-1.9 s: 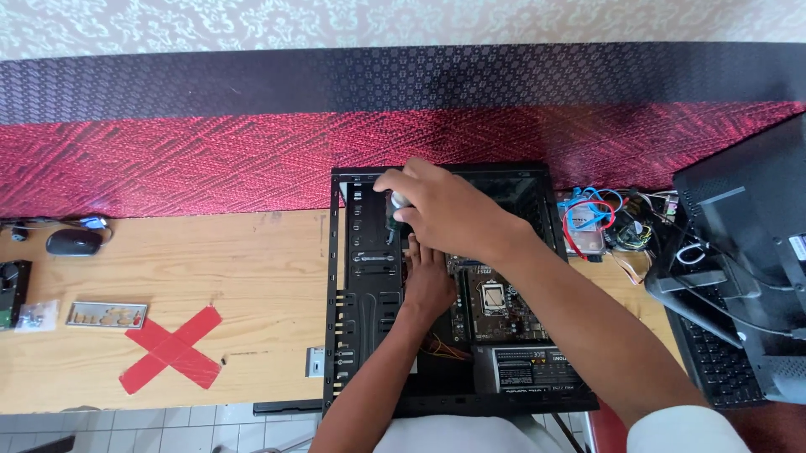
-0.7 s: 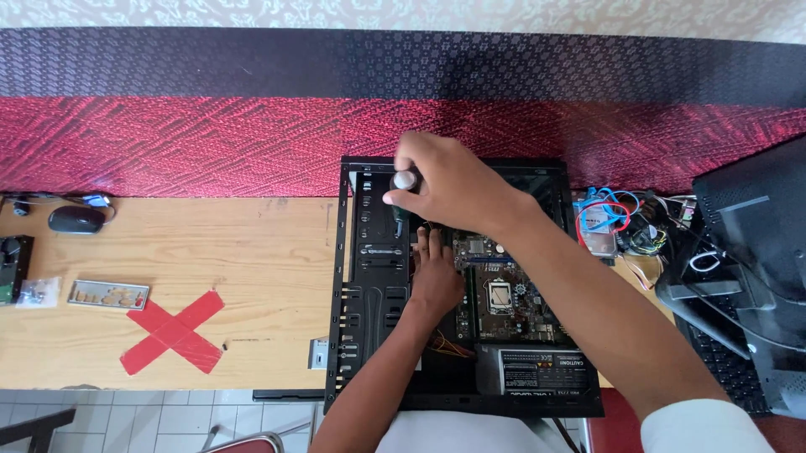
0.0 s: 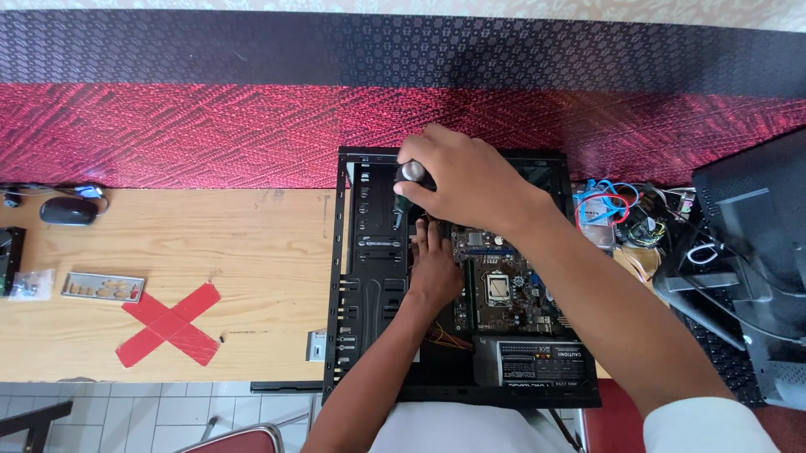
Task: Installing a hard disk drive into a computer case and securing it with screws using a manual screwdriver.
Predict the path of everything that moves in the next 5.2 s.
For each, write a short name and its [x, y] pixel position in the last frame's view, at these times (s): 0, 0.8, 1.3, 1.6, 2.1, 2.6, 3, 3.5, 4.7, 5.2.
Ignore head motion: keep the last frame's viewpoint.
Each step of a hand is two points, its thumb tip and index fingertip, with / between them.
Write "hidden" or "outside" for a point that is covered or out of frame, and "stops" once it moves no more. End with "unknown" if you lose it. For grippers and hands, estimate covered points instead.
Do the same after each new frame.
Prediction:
left hand: [454, 267]/[443, 244] [453, 268]/[444, 240] [456, 270]/[445, 231] [455, 269]/[444, 232] [454, 267]/[445, 229] [456, 270]/[442, 242] [456, 266]/[444, 227] [457, 267]/[445, 230] [457, 269]/[446, 229] [457, 265]/[451, 241]
right hand: [404, 188]/[402, 164] [408, 191]/[400, 170] [412, 192]/[400, 174] [402, 193]/[398, 168] [403, 186]/[394, 172] [397, 174]/[411, 156] [391, 190]/[386, 169] [392, 187]/[386, 165] [402, 185]/[405, 159] [393, 195]/[389, 169]

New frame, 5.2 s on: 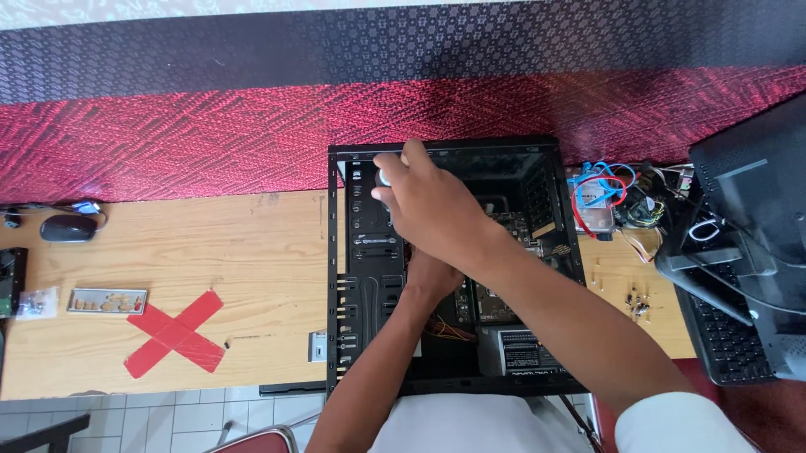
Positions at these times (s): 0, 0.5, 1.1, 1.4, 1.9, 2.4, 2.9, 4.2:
left hand: [455, 257]/[448, 233] [454, 255]/[450, 234] [453, 250]/[451, 233] [453, 251]/[447, 221] [453, 253]/[440, 215] [457, 252]/[449, 223] [456, 257]/[444, 216] [455, 262]/[447, 231]
right hand: [380, 190]/[375, 164] [389, 191]/[375, 162] [384, 192]/[377, 165] [390, 178]/[389, 149] [381, 178]/[362, 155] [380, 181]/[373, 160] [405, 187]/[380, 159] [381, 180]/[372, 167]

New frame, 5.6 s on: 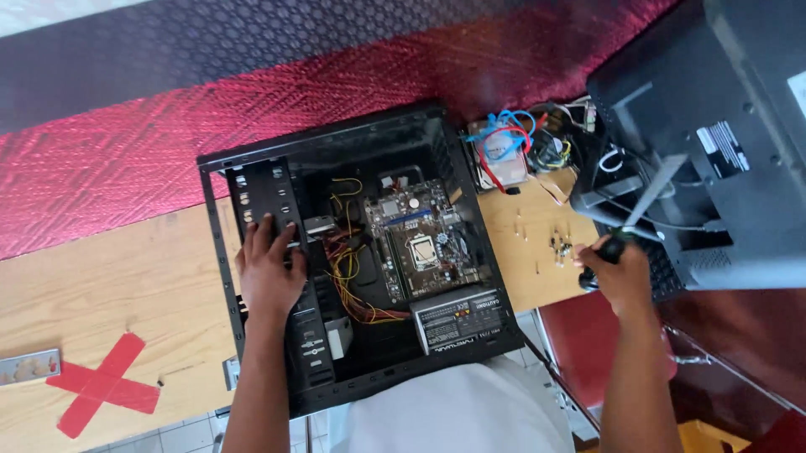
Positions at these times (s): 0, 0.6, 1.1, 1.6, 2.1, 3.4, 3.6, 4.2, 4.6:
green-handled screwdriver: [615, 242] [580, 235] [552, 220] [552, 219] [460, 269] [441, 330] [443, 331] [451, 344] [435, 352]
small silver screw: hidden hidden hidden hidden [418, 311] [350, 348] [354, 349] [360, 357] [351, 345]
left hand: [297, 253]/[293, 228] [292, 251]/[287, 228] [291, 251]/[285, 228] [295, 247]/[286, 224] [408, 337]/[403, 299] [353, 350]/[342, 343] [358, 356]/[347, 349] [360, 357]/[360, 359] [357, 347]/[352, 348]
right hand: [571, 250]/[585, 251] [569, 250]/[577, 254] [559, 238]/[567, 237] [540, 242]/[547, 241] [432, 306]/[450, 301] [460, 343]/[445, 316] [464, 343]/[449, 317] [469, 356]/[455, 334] [451, 361]/[446, 348]

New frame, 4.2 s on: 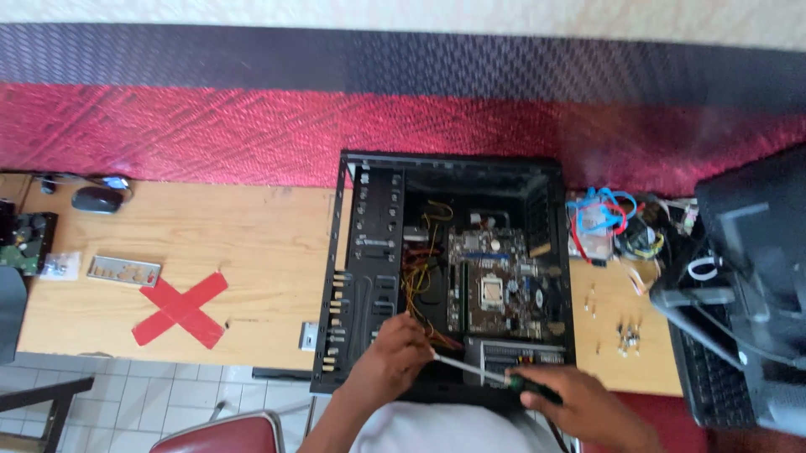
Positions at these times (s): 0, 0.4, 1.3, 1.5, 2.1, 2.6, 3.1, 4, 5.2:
green-handled screwdriver: [506, 380] [488, 381] [425, 209] [415, 202] [399, 210] [388, 218] [354, 213] [365, 201] [356, 193]
small silver screw: [432, 355] [420, 342] [355, 209] [351, 204] [352, 219] [356, 222] hidden hidden hidden
left hand: [432, 355]/[431, 357] [425, 347]/[422, 346] [365, 211]/[359, 201] [359, 211]/[357, 198] [354, 222]/[352, 217] [354, 227]/[356, 221] [357, 226]/[359, 222] [354, 241]/[355, 218] [346, 238]/[353, 211]
right hand: [523, 397]/[510, 373] [507, 394]/[496, 383] [449, 223]/[448, 193] [436, 209]/[438, 185] [412, 215]/[413, 198] [395, 228]/[395, 216] [359, 227]/[356, 212] [367, 215]/[351, 194] [355, 172]/[364, 156]

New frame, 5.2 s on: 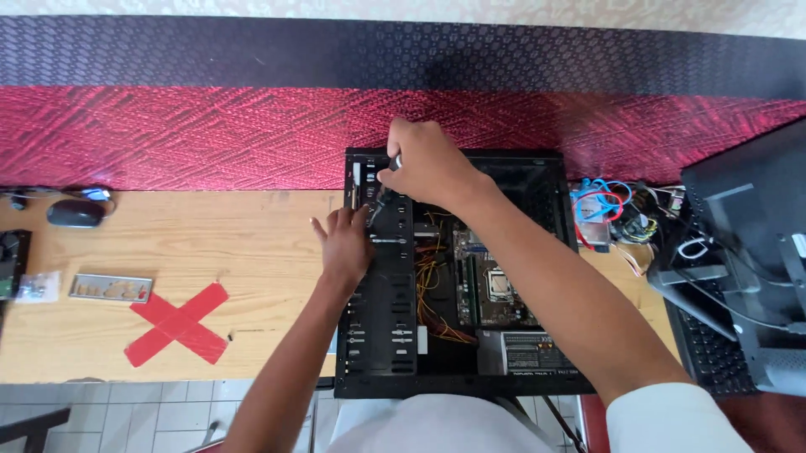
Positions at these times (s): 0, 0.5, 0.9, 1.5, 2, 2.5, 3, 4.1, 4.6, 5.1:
left hand: [360, 240]/[365, 213] [320, 216]/[319, 203] [372, 228]/[368, 221] [373, 224]/[363, 223] [372, 222]/[363, 222] [373, 223]/[363, 224] [372, 224]/[363, 223] stops
right hand: [384, 170]/[392, 154] [391, 172]/[398, 155] [376, 167]/[382, 146] [379, 173]/[366, 156] [369, 188]/[371, 159] [370, 198]/[368, 169] [385, 179]/[370, 163] [379, 176]/[368, 148] [376, 184]/[365, 164] [371, 190]/[367, 166]

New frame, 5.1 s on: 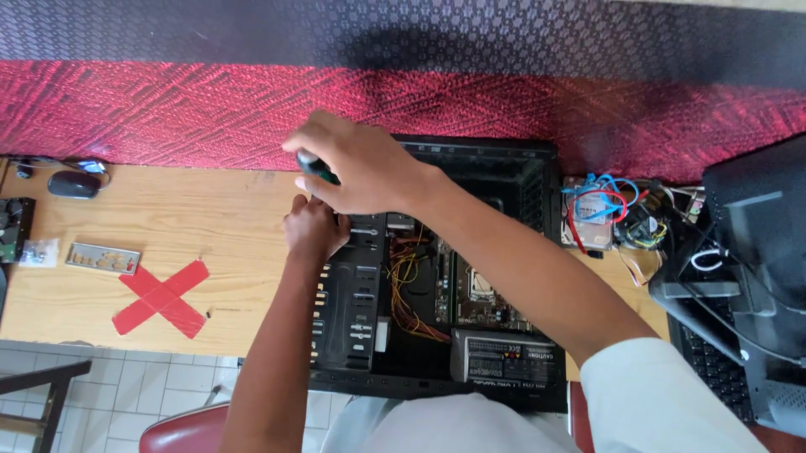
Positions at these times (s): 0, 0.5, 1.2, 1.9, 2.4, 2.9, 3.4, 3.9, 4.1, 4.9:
right hand: [299, 181]/[295, 154] [303, 166]/[312, 145] [320, 179]/[300, 163] [316, 188]/[294, 166] [326, 183]/[310, 163] [307, 177]/[283, 137] [282, 175]/[308, 144] [296, 174]/[306, 140] [309, 174]/[296, 142] [311, 177]/[303, 149]

